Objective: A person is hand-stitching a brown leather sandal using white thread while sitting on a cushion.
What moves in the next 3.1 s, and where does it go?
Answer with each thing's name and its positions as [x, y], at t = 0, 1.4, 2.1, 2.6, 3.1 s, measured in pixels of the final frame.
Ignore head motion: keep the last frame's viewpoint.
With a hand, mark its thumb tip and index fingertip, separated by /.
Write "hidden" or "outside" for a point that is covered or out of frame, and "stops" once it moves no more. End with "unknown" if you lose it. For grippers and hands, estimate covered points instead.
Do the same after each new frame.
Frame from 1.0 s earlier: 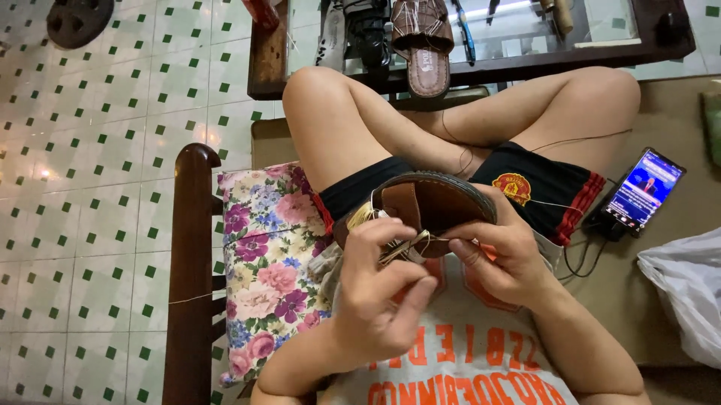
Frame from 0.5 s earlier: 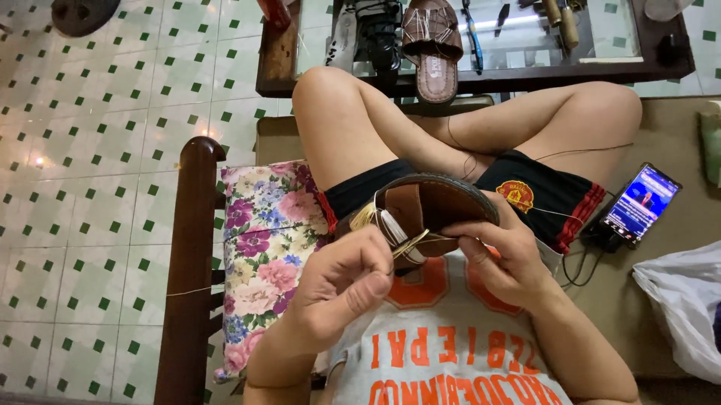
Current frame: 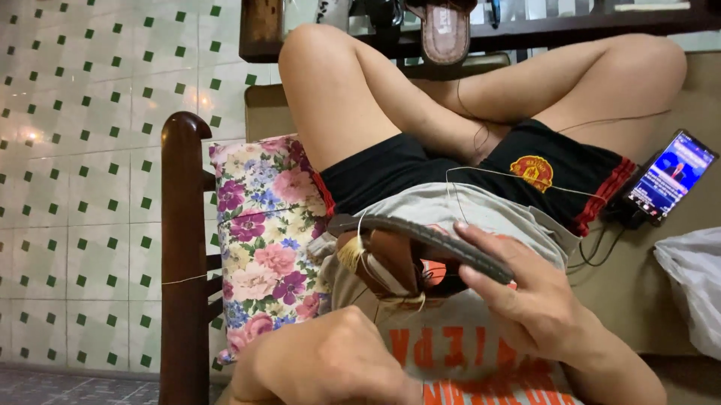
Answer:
brown leather sandal: [411, 256] [433, 236] [453, 227] [448, 216] [457, 210]
white stitching thread: [415, 301] [450, 241] [457, 242] [454, 231] [466, 226]
left hand: outside [400, 247]/[425, 255] [381, 220]/[405, 221] [380, 215]/[403, 218] [395, 217]/[417, 219]
right hand: [493, 295]/[465, 273] [720, 319]/outside outside [498, 314]/[522, 307] [494, 254]/[493, 257]

